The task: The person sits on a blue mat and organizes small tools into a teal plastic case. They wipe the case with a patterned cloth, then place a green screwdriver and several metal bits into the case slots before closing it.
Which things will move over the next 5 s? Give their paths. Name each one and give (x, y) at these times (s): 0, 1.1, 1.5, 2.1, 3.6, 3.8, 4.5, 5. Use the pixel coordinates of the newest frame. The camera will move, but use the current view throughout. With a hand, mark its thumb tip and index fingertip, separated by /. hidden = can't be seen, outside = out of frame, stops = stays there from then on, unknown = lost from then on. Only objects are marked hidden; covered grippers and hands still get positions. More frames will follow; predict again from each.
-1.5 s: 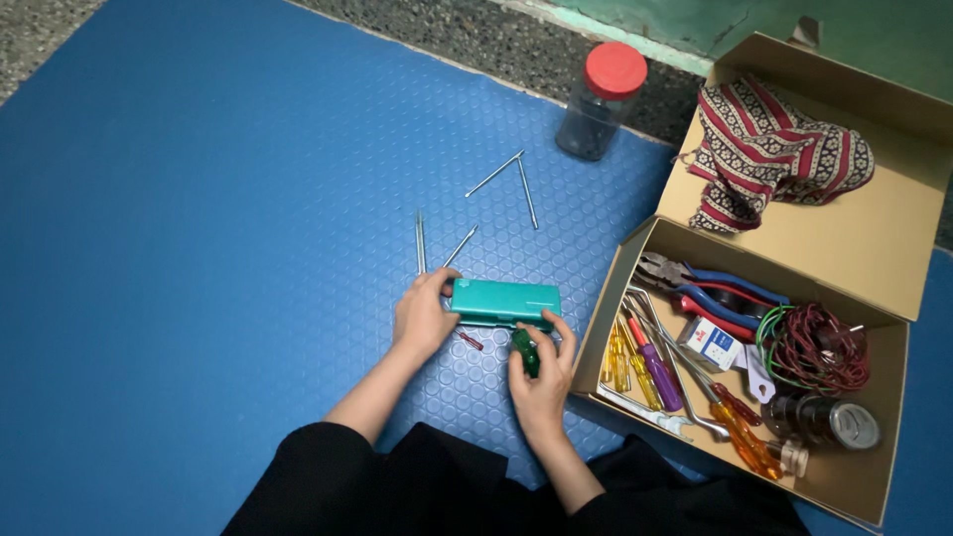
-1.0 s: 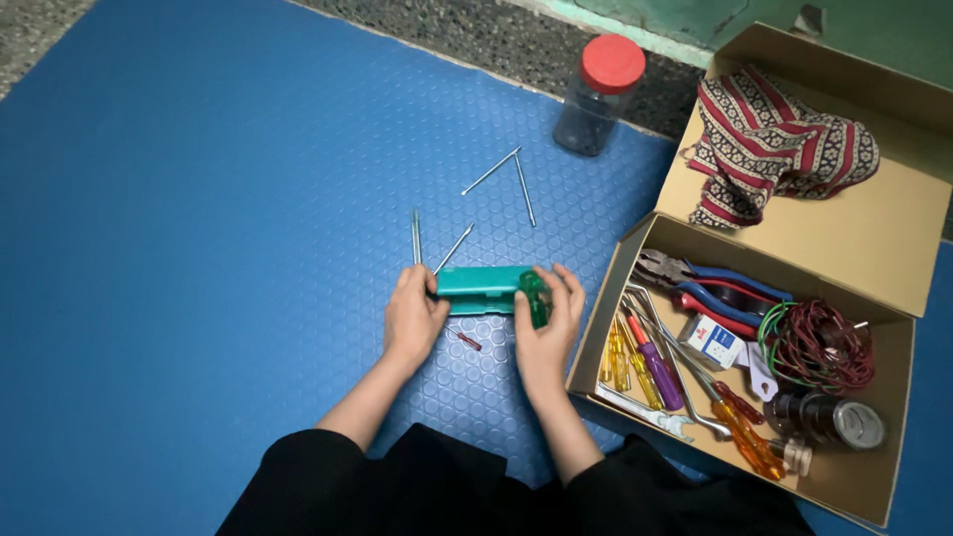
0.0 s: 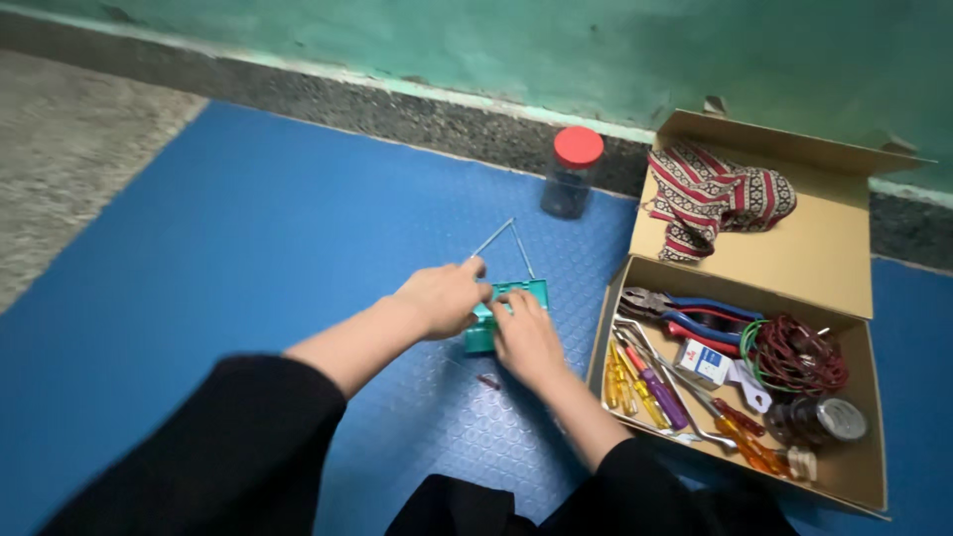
teal plastic case: (506, 313) (538, 307) (508, 296) (509, 305) (523, 315) (517, 312) (505, 317) (494, 320)
green screwdriver handle: (493, 310) (511, 309) (518, 309) (514, 309) (516, 325) (509, 322) (496, 327) (491, 335)
left hand: (469, 313)/(483, 300) (535, 311)/(527, 295) (510, 371)/(505, 320) (511, 405)/(510, 348) (513, 369)/(511, 346) (507, 369)/(506, 350) (491, 372)/(499, 351) (480, 404)/(486, 331)
right hand: (499, 331)/(490, 301) (509, 353)/(513, 322) (516, 330)/(537, 287) (509, 328)/(528, 286) (524, 335)/(533, 309) (514, 336)/(529, 309) (513, 342)/(513, 312) (517, 356)/(507, 312)

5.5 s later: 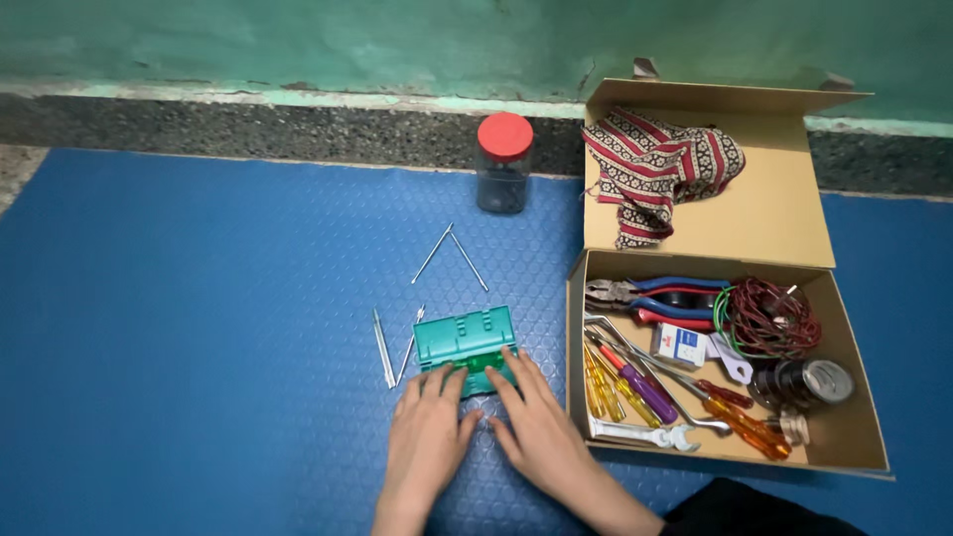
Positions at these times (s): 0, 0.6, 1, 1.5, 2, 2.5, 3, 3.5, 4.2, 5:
teal plastic case: (466, 351) (478, 348) (480, 346) (484, 344) (490, 347) (487, 350) (486, 340) stops
green screwdriver handle: (476, 362) (479, 356) (479, 354) (485, 356) (493, 358) (495, 359) (493, 351) (481, 355) stops
left hand: (476, 414)/(459, 367) (456, 384)/(464, 350) (457, 382)/(465, 351) (473, 377)/(470, 344) (462, 352)/(448, 310) (475, 374)/(474, 350) (469, 364)/(466, 348) (474, 363)/(471, 346) (459, 365)/(466, 348) (463, 365)/(467, 339)
right hand: (490, 421)/(489, 368) (485, 414)/(484, 358) (483, 424)/(480, 369) (489, 398)/(489, 345) (532, 365)/(528, 320) (532, 374)/(527, 331) (472, 445)/(467, 377) (493, 395)/(498, 346) (504, 365)/(505, 341) (508, 367)/(494, 340)

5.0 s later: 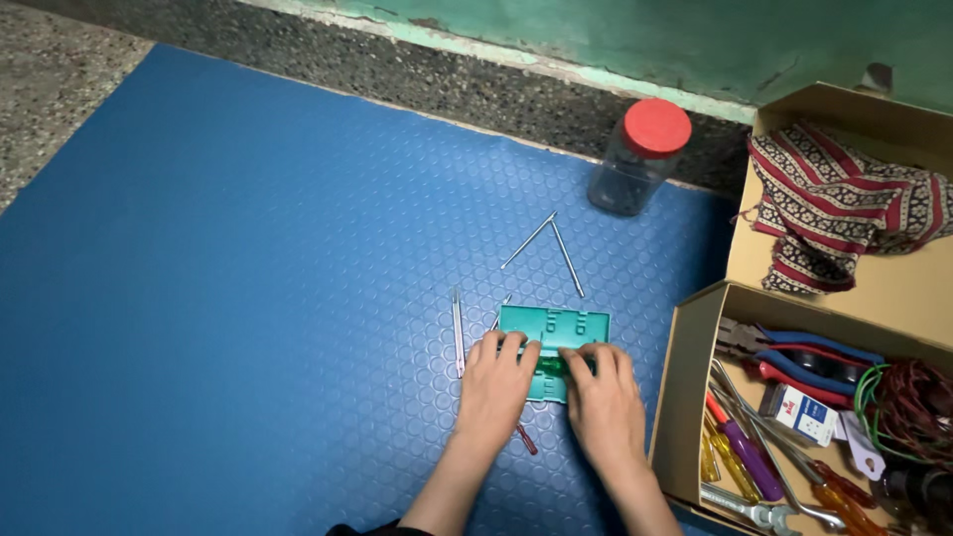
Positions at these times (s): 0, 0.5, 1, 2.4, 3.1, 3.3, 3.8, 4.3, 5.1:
green screwdriver handle: (554, 365) (585, 346) (584, 340) (566, 371) (558, 371) (556, 368) (554, 369) (562, 365) (556, 361)
left hand: (523, 369)/(533, 341) (537, 373)/(531, 316) (534, 365)/(513, 310) (523, 398)/(508, 323) (529, 386)/(514, 340) (534, 385)/(535, 359) (524, 383)/(531, 360) (498, 335)/(490, 318) (476, 352)/(472, 331)
right hand: (575, 383)/(566, 350) (595, 363)/(599, 339) (601, 361)/(602, 335) (583, 386)/(582, 362) (578, 393)/(567, 357) (575, 392)/(566, 357) (567, 394)/(553, 361) (601, 367)/(614, 342) (569, 394)/(560, 374)

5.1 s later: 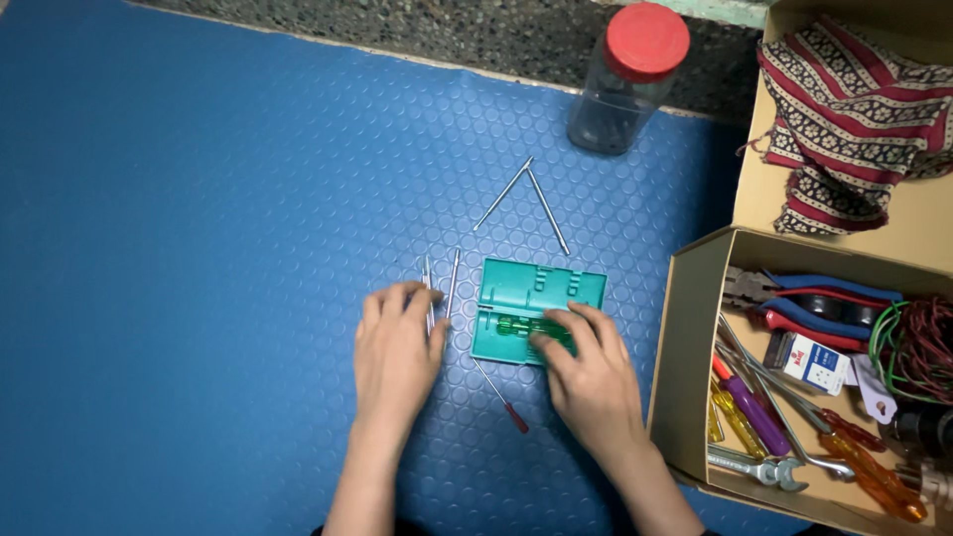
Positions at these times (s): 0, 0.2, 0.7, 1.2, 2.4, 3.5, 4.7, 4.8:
long flat-tipped metal bit: (451, 290) (451, 290) (453, 299) (471, 308) (484, 298) (544, 291) (507, 319) (526, 316)
metal screwdriver bit: (427, 295) (427, 295) (427, 295) (427, 295) hidden (439, 296) (419, 277) (419, 276)
left hand: (443, 323)/(437, 300) (440, 324)/(425, 309) (449, 325)/(433, 317) (461, 332)/(444, 322) (471, 280)/(483, 267) (446, 324)/(425, 317) (444, 280)/(461, 277) (447, 282)/(458, 272)
right hand: (550, 361)/(538, 341) (556, 361)/(540, 340) (610, 320)/(602, 305) (593, 331)/(584, 321) (559, 359)/(551, 338) (588, 346)/(574, 329) (565, 357)/(554, 342) (575, 351)/(567, 334)

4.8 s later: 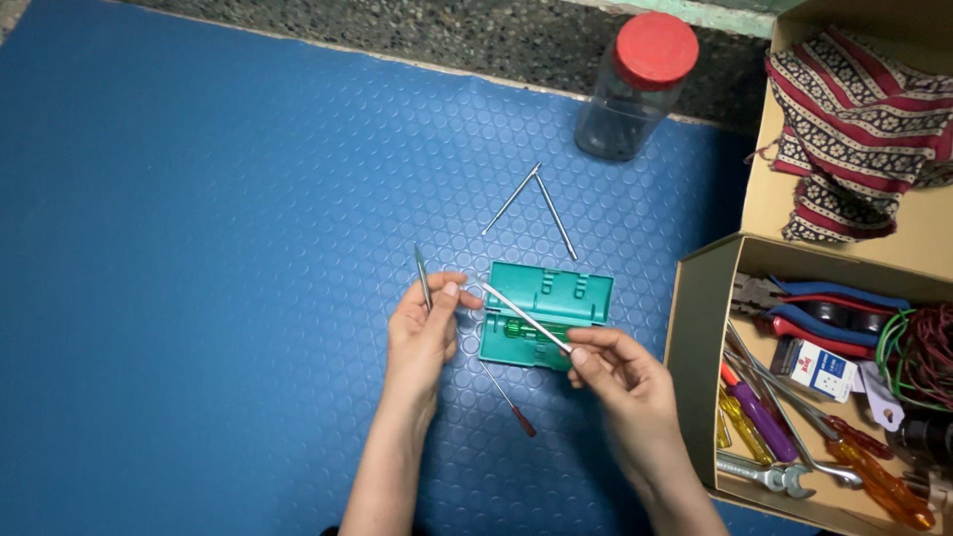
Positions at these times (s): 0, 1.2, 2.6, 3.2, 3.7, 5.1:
long flat-tipped metal bit: (529, 320) (572, 324) (575, 319) (582, 319) (580, 320) (535, 336)
metal screwdriver bit: (423, 280) (453, 313) (462, 309) (464, 311) (462, 310) (429, 300)
left hand: (450, 286)/(461, 276) (502, 330)/(495, 310) (502, 323)/(498, 309) (501, 318)/(500, 321) (499, 316)/(499, 319) (455, 309)/(466, 309)
right hand: (576, 356)/(569, 339) (649, 333)/(637, 310) (654, 331)/(648, 311) (659, 324)/(656, 306) (656, 326)/(652, 309) (607, 368)/(604, 348)

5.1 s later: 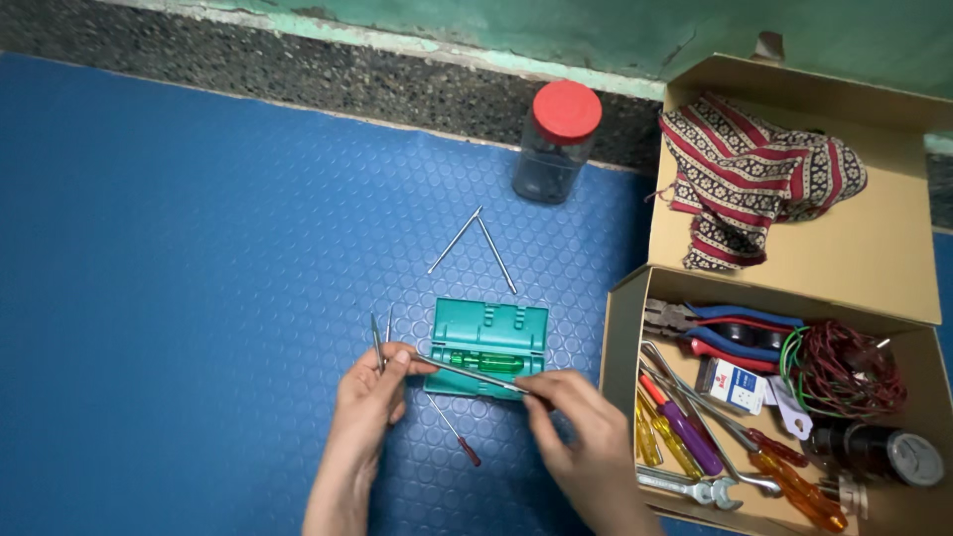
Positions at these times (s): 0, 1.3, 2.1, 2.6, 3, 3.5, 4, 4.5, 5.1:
long flat-tipped metal bit: (472, 375) (494, 308) stops
metal screwdriver bit: (378, 345) (424, 353) (429, 352) (426, 351) (426, 349) (426, 350) (426, 353) (407, 325) (419, 344)
left hand: (402, 353)/(413, 352) (453, 376)/(425, 355) (438, 370)/(430, 362) (440, 367)/(431, 355) (438, 367)/(430, 353) (439, 367)/(430, 349) (437, 368)/(429, 346) (410, 335)/(409, 328) (436, 362)/(429, 354)
right hand: (531, 402)/(526, 384) (520, 312)/(517, 302) (516, 315)/(506, 302) (525, 312)/(518, 301) (574, 288)/(572, 275) (440, 353)/(477, 301) (436, 359)/(476, 304) (478, 345)/(505, 312) (560, 325)/(555, 305)

